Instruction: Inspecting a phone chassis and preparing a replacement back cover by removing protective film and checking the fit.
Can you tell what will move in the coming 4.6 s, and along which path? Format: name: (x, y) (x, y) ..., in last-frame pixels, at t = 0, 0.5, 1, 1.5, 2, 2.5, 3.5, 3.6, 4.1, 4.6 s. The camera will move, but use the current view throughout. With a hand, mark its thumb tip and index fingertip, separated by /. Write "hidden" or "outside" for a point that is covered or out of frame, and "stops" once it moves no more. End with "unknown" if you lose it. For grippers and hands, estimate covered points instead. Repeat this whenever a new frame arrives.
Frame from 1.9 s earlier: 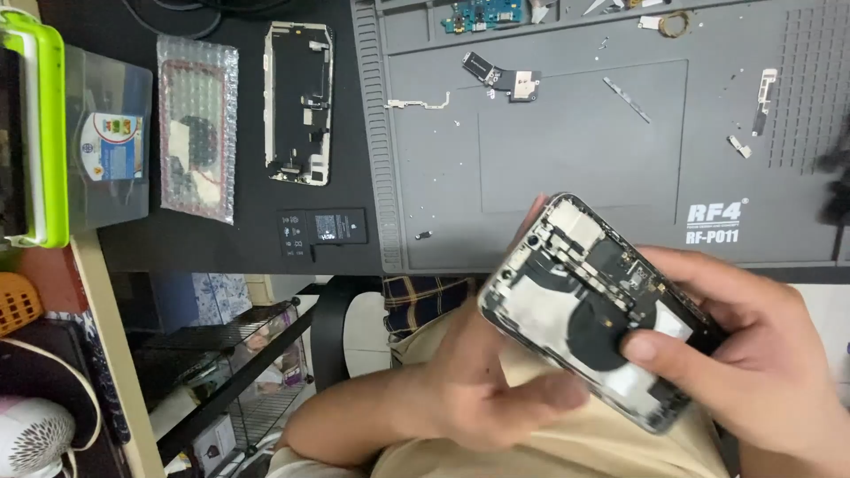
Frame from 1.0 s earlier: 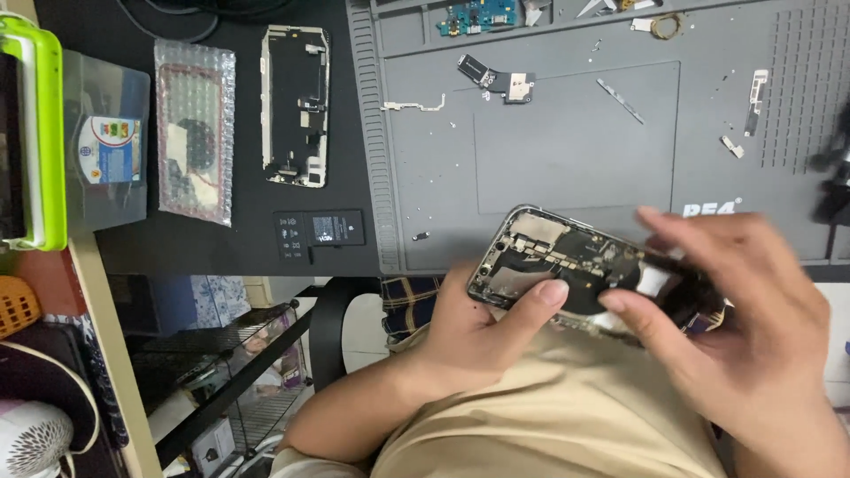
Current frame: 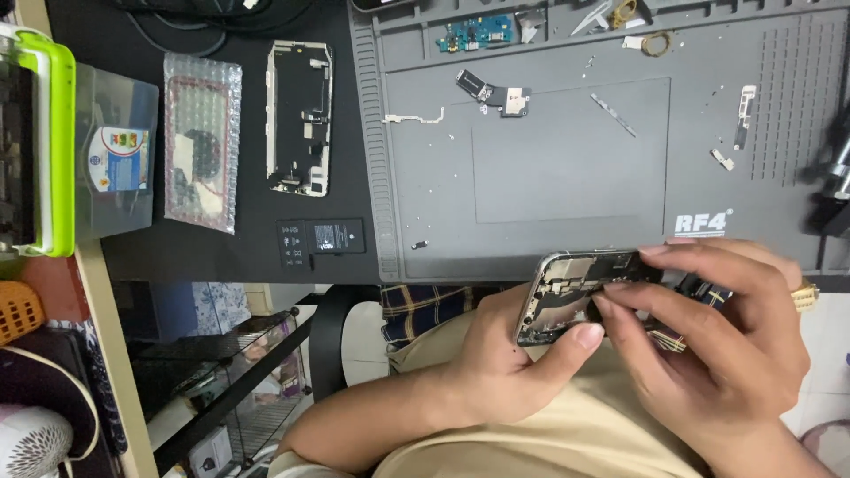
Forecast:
open silver phone chassis: (611, 295) (604, 290) (608, 287) (593, 274) (597, 282) (606, 303) (595, 299) (591, 291) (572, 279) (583, 319)
left hand: (588, 329)/(595, 309) (586, 332)/(603, 297) (589, 332)/(606, 294) (538, 293)/(537, 237) (534, 316)/(526, 263) (533, 330)/(536, 271) (533, 321)/(540, 292) (534, 319)/(536, 286) (532, 304)/(538, 282) (524, 347)/(514, 297)
right hand: (606, 283)/(624, 288) (610, 285)/(631, 293) (611, 286)/(630, 290) (661, 288)/(705, 246) (681, 298)/(687, 246) (729, 330)/(710, 274) (661, 365)/(668, 350) (635, 338)/(655, 333) (597, 311)/(618, 314) (626, 353)/(644, 337)

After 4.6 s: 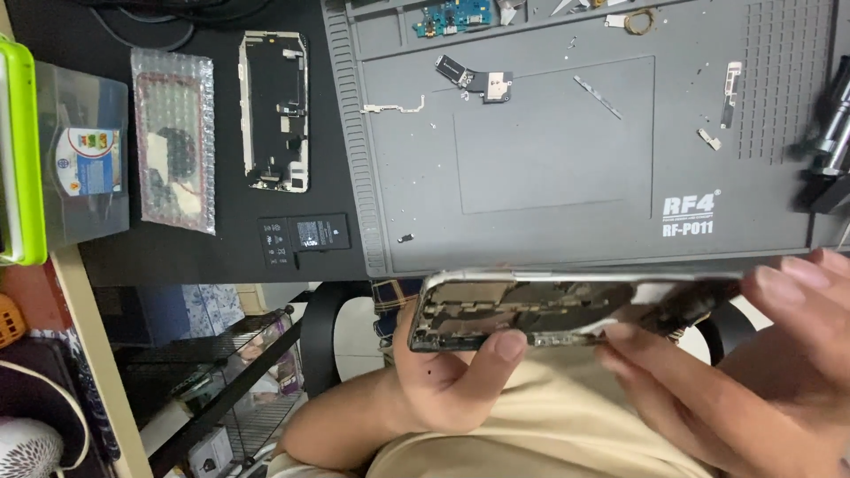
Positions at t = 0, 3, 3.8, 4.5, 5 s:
open silver phone chassis: (571, 308) (578, 283) (553, 273) (568, 305) (569, 306)
metal tweezers: hidden outside (748, 371) (735, 357) (737, 359)
left hand: (511, 339)/(500, 289) (501, 317)/(501, 288) (487, 314)/(481, 277) (500, 347)/(459, 289) (501, 349)/(456, 292)
right hand: (616, 341)/(634, 325) outside/(833, 446) (738, 381)/(753, 351) (699, 358)/(721, 344) (703, 359)/(729, 342)

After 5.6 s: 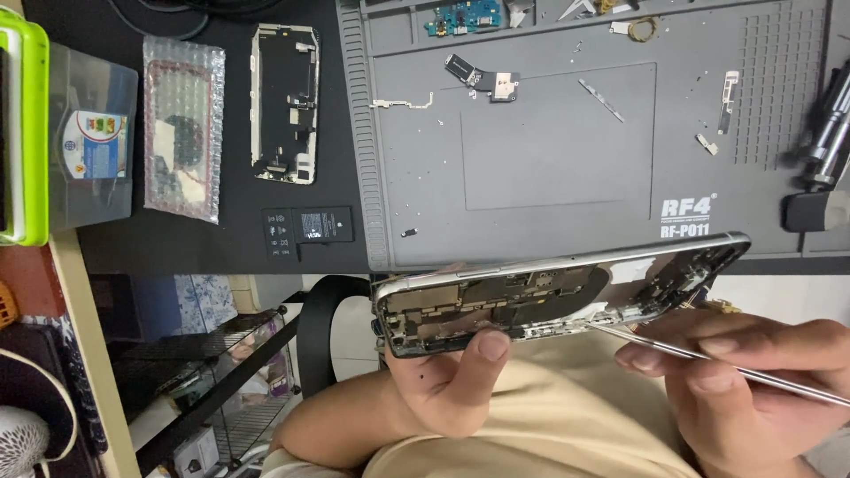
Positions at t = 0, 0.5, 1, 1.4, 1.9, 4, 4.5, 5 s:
open silver phone chassis: (558, 296) (551, 298) (554, 305) (471, 222) (519, 210) (501, 204) stops
metal tweezers: (724, 365) (737, 369) (743, 375) (824, 314) (788, 325) hidden hidden hidden
bubble wrap sleeve: (183, 129) (183, 129) (183, 129) (183, 129) (183, 129) (183, 129) (183, 117) (160, 98)
red-edged replacement back cover: (182, 137) (182, 137) (182, 137) (182, 137) (182, 137) (182, 137) (182, 127) (165, 113)
left hand: (492, 335)/(480, 286) (484, 342)/(442, 285) (487, 349)/(446, 297) (429, 203)/(438, 167) (518, 193)/(497, 138) (108, 287)/(4, 288) (202, 177)/(148, 142) (204, 179)/(71, 114)
right hand: (699, 355)/(726, 353) (709, 365)/(760, 354) (736, 382)/(770, 367) (845, 334)/(819, 350) (770, 332)/(787, 316) unknown

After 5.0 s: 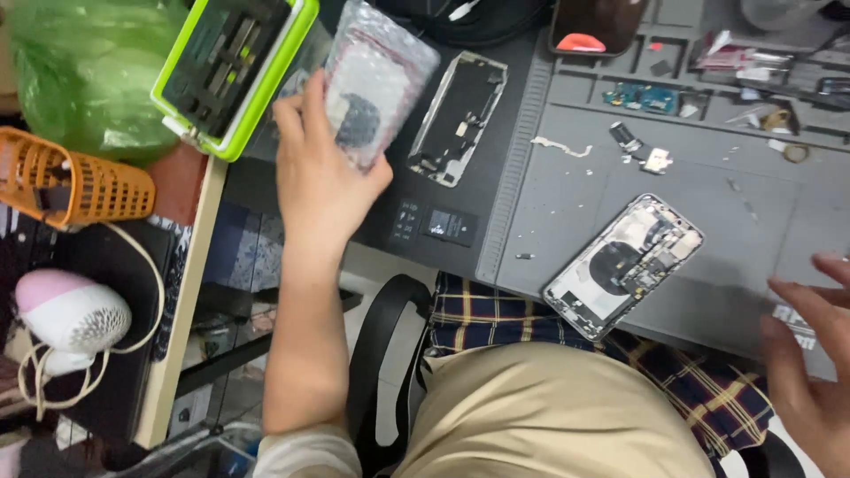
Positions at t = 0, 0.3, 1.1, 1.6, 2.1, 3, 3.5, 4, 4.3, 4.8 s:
bubble wrap sleeve: (372, 86) (566, 248) (648, 329) (564, 249) (383, 84) (391, 96) stops
red-edged replacement back cover: (367, 98) (554, 247) (657, 331) (737, 301) (771, 290) (643, 295) (687, 334) (719, 351) (700, 354) (672, 330)
beige masking tape strip: hidden hidden hidden (718, 262) (807, 264) (715, 298) (754, 335) (756, 360) (746, 361) (736, 367)
beige tape piece with small parts: hidden hidden hidden (626, 278) (679, 263) (638, 244) (686, 288) (744, 324) (717, 311) (669, 268)
left hand: (378, 158)/(322, 78) (541, 277)/(561, 184) (581, 341)/(676, 270) (536, 286)/(568, 187) (432, 151)/(349, 22) (590, 274)/(719, 238) (654, 322)/(729, 315) (726, 369)/(791, 311) (681, 341)/(708, 326) (617, 296)/(754, 347)

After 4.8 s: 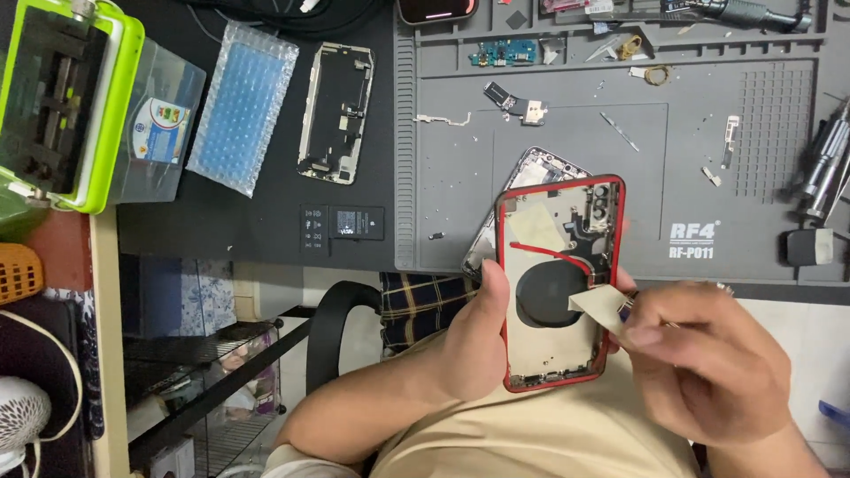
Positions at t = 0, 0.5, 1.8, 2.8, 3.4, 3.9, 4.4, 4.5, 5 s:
red-edged replacement back cover: (558, 283) (550, 278) (466, 246) (492, 264) (608, 273) (612, 276) (603, 296) (605, 301) (577, 306)
beige masking tape strip: (602, 308) (623, 324) outside (786, 95) (739, 83) stops
beige tape piece with small parts: (534, 226) (525, 222) (432, 192) (465, 211) hidden hidden (597, 328) (599, 332) (693, 325)
left hand: (488, 266)/(626, 282) (474, 259)/(614, 224) (396, 219)/(512, 186) (419, 250)/(549, 213) (569, 327)/(623, 237) (566, 333)/(622, 230) (540, 329)/(638, 319) (541, 327)/(634, 315) (509, 302)/(589, 293)
right hand: (640, 325)/(645, 335) (671, 334)/(709, 355) outside (782, 101)/(799, 89) (613, 295)/(673, 227) (623, 299)/(667, 262) (603, 349)/(617, 340) (603, 341)/(623, 343) (727, 323)/(741, 335)

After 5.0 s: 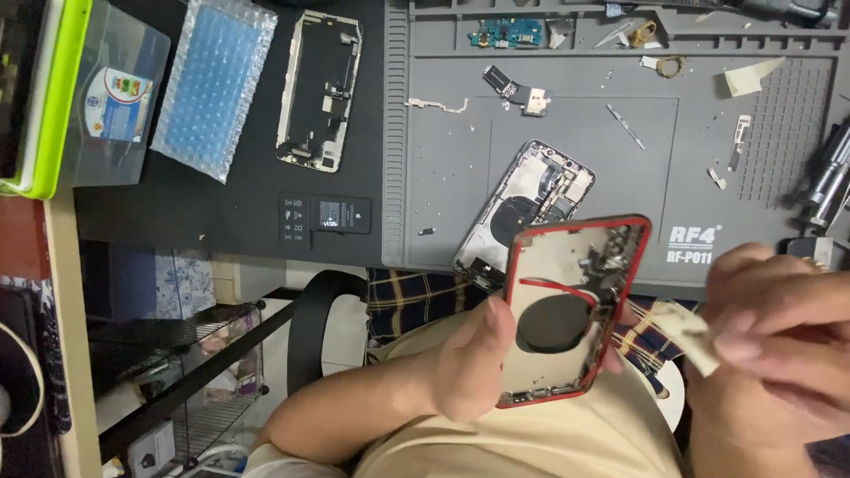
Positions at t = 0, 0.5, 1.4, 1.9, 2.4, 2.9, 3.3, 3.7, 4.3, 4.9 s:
red-edged replacement back cover: (568, 312) (483, 279) (386, 221) (399, 224) (394, 224) (411, 229) (588, 287) (613, 285) (574, 284) (573, 287)
beige tape piece with small parts: (685, 335) (773, 144) (780, 175) (797, 175) stops
left hand: (498, 308)/(580, 296) (417, 278)/(541, 240) (307, 243)/(420, 144) (322, 240)/(435, 151) (323, 239)/(430, 154) (342, 242)/(460, 166) (513, 265)/(594, 306) (575, 315)/(643, 279) (508, 260)/(499, 304) (505, 248)/(564, 260)
right hand: (721, 334)/(734, 347) (801, 144)/(776, 145) (789, 189)/(778, 191) (837, 173)/(832, 155) (842, 217)/outside (845, 198)/(836, 153) (655, 277)/(679, 264) (597, 275)/(628, 264) (639, 280)/(632, 274) (642, 337)/(634, 290)

